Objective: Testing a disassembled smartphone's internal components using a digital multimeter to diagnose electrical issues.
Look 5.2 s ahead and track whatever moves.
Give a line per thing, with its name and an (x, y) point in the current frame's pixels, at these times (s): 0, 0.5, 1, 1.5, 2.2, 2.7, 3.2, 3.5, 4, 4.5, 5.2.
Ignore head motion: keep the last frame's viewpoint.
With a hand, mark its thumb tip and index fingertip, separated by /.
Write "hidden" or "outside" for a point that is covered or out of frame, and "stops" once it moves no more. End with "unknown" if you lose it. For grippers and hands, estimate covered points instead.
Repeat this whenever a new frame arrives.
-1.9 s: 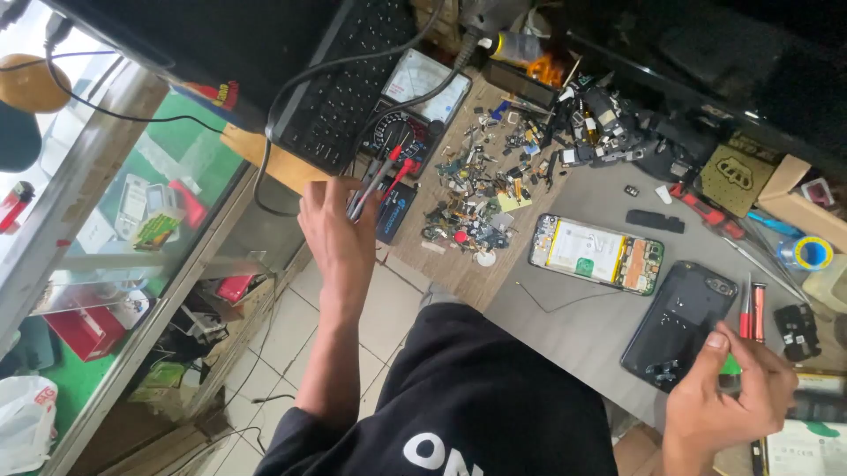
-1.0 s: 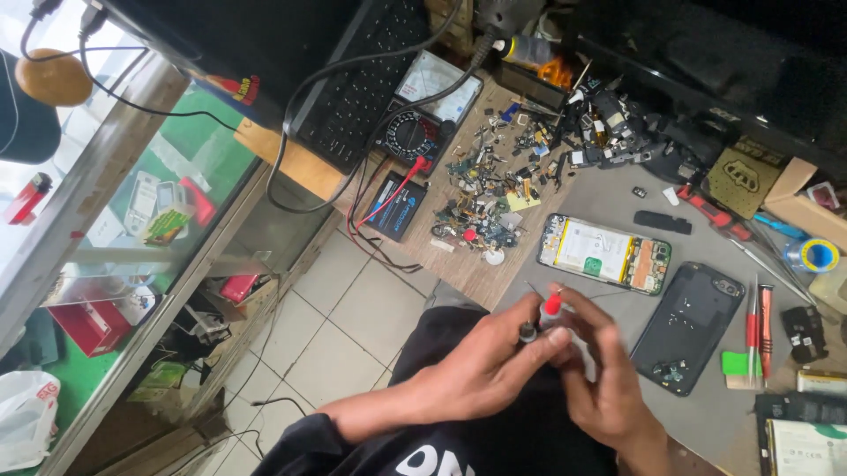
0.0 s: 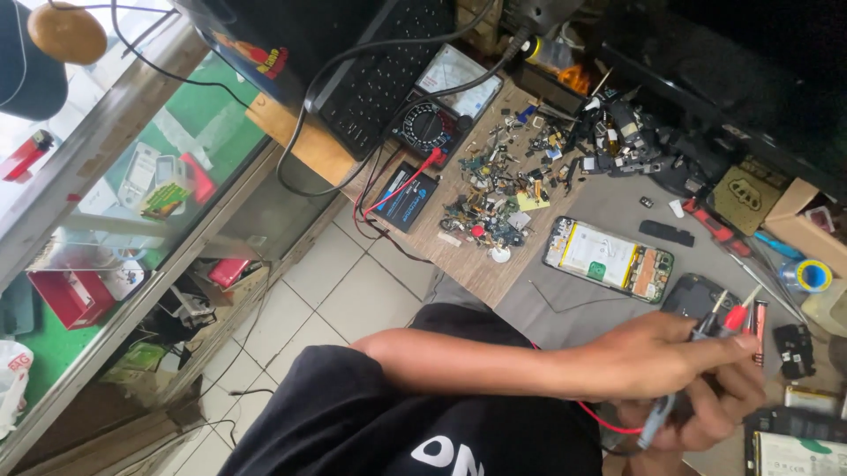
gray multimeter probe with red tip: (691, 377) (693, 333) (695, 341) (678, 320) (529, 225) (362, 216) (394, 174) (387, 172) (379, 165) (370, 182) (566, 282)
gray multimeter probe with black tip: (682, 364) (644, 346) (640, 355) (631, 353) hidden hidden hidden hidden hidden (362, 196) (574, 298)
left hand: (754, 334)/(740, 394) (415, 144)/(415, 127) (430, 136)/(425, 111) (408, 152)/(428, 116) (394, 156)/(398, 162) (367, 186)/(393, 204) (416, 187)/(406, 138) (413, 184)/(406, 136) (410, 174)/(405, 129) (389, 197)/(392, 164) (540, 286)/(577, 272)
right hand: (695, 305)/(675, 329) (693, 312)/(689, 302) (696, 321)/(688, 305) (692, 308)/(682, 298) (514, 213)/(512, 182) (447, 220)/(410, 183) (413, 124)/(438, 113) (419, 124)/(440, 115) (419, 120)/(440, 124) (476, 169)/(476, 166) (548, 347)/(557, 345)

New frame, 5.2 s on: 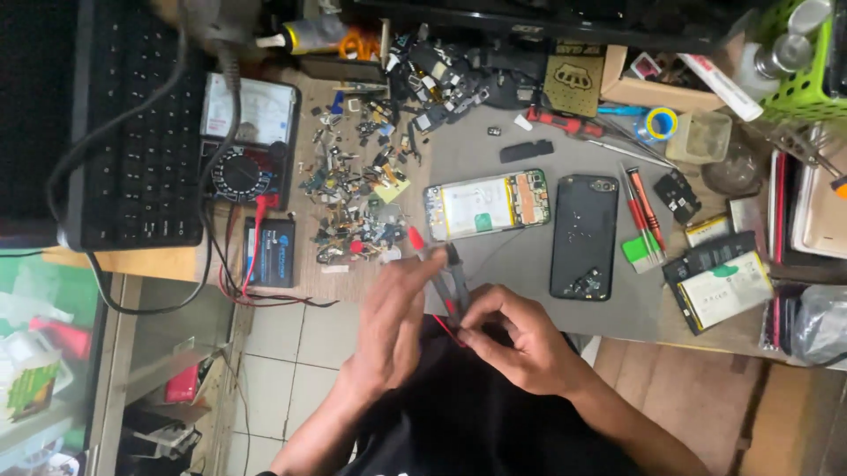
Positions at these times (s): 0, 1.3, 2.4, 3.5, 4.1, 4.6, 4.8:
gray multimeter probe with red tip: (435, 278) (478, 295) (461, 303) (457, 298) (437, 309) (430, 299) (426, 294)
gray multimeter probe with black tip: (458, 280) (553, 209) (538, 295) (534, 260) (519, 274) (509, 283) (507, 278)
left hand: (414, 296)/(440, 262) (499, 267)/(504, 239) (486, 276)/(482, 256) (483, 267)/(478, 247) (465, 277)/(461, 259) (451, 273)/(447, 263) (448, 270)/(445, 259)
right hand: (464, 335)/(470, 328) (532, 226)/(544, 195) (507, 284)/(517, 273) (496, 269)/(528, 243) (514, 268)/(504, 264) (510, 272)/(490, 268) (504, 275)/(489, 266)

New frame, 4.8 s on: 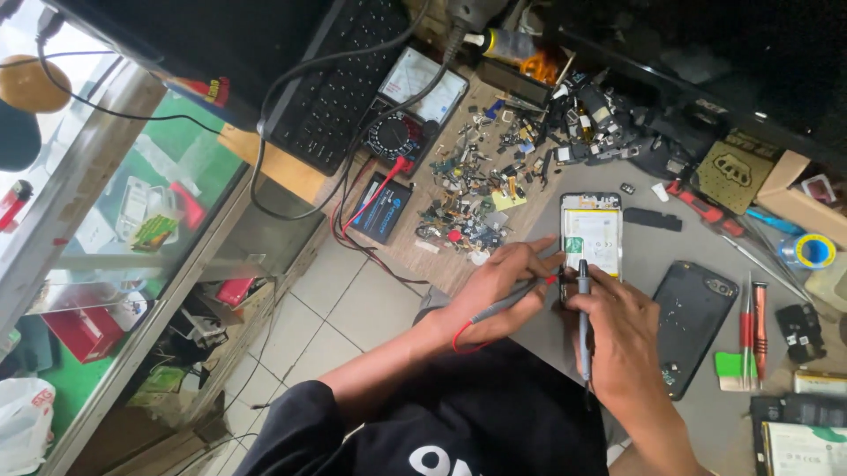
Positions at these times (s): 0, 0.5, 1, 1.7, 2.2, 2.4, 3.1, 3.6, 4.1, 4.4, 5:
gray multimeter probe with red tip: (508, 301) (498, 301) (506, 304) (506, 311) (506, 311) (506, 314) (509, 324) stops
gray multimeter probe with black tip: (585, 325) (571, 322) (573, 318) (576, 307) (579, 307) (577, 309) (643, 323) (637, 325) (637, 322) (638, 324) (631, 330)
left hand: (538, 289)/(541, 278) (535, 281)/(531, 267) (542, 290)/(544, 268) (536, 288)/(545, 270) (535, 287)/(537, 271) (537, 290)/(538, 275) (554, 304)/(557, 286) (557, 298)/(560, 283) (555, 294)/(554, 281) stops
right hand: (583, 322)/(572, 306) (563, 303)/(563, 302) (557, 307)/(564, 295) (560, 308)/(569, 288) (562, 299)/(573, 283) (558, 301)/(573, 283) (627, 290)/(636, 260) (615, 296)/(619, 271) (615, 293)/(613, 272) (614, 293)/(612, 273) (606, 303)/(596, 288)

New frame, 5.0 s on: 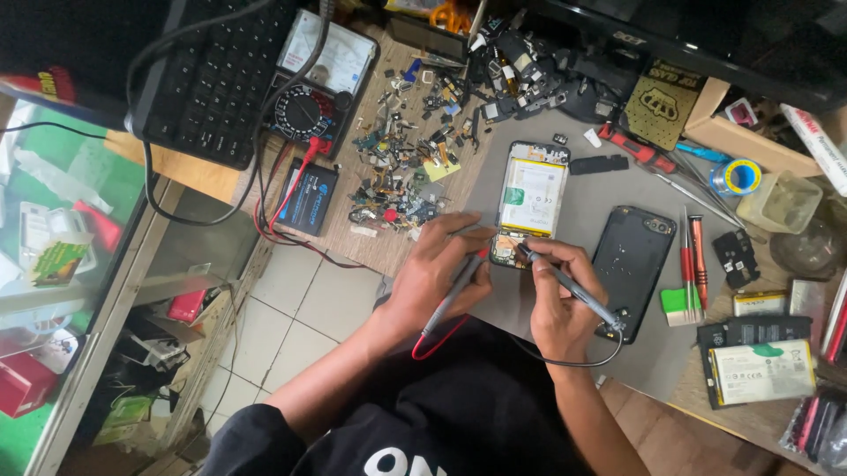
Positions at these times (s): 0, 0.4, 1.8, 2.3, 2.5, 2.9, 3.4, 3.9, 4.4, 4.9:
right hand: (545, 262)/(533, 248) (540, 260)/(528, 249) (529, 258)/(523, 245) stops

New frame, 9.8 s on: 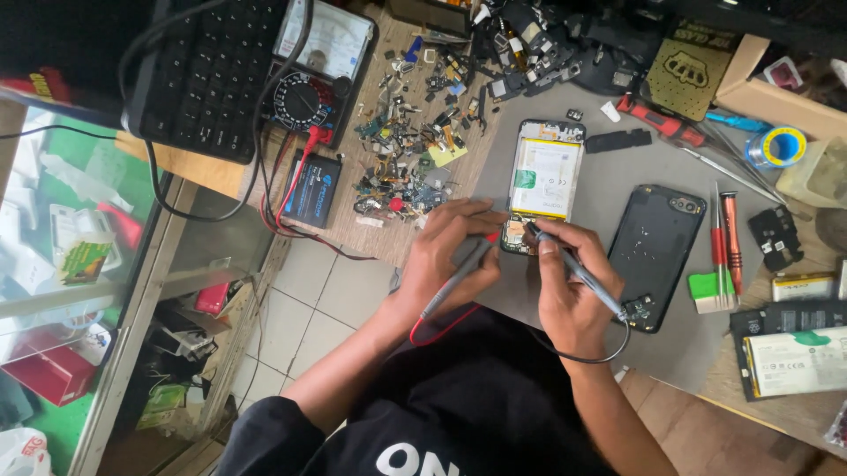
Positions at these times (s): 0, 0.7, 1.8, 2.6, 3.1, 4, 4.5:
gray multimeter probe with red tip: (455, 279) (453, 276) (447, 271) (449, 248) stops
gray multimeter probe with black tip: (581, 272) (612, 223) (623, 224) (606, 225) stops
right hand: (554, 241)/(542, 225) (544, 208)/(537, 209) (564, 204)/(561, 201) (542, 207)/(538, 211) (540, 208)/(536, 214) (540, 208)/(537, 214) (540, 214)/(543, 213)

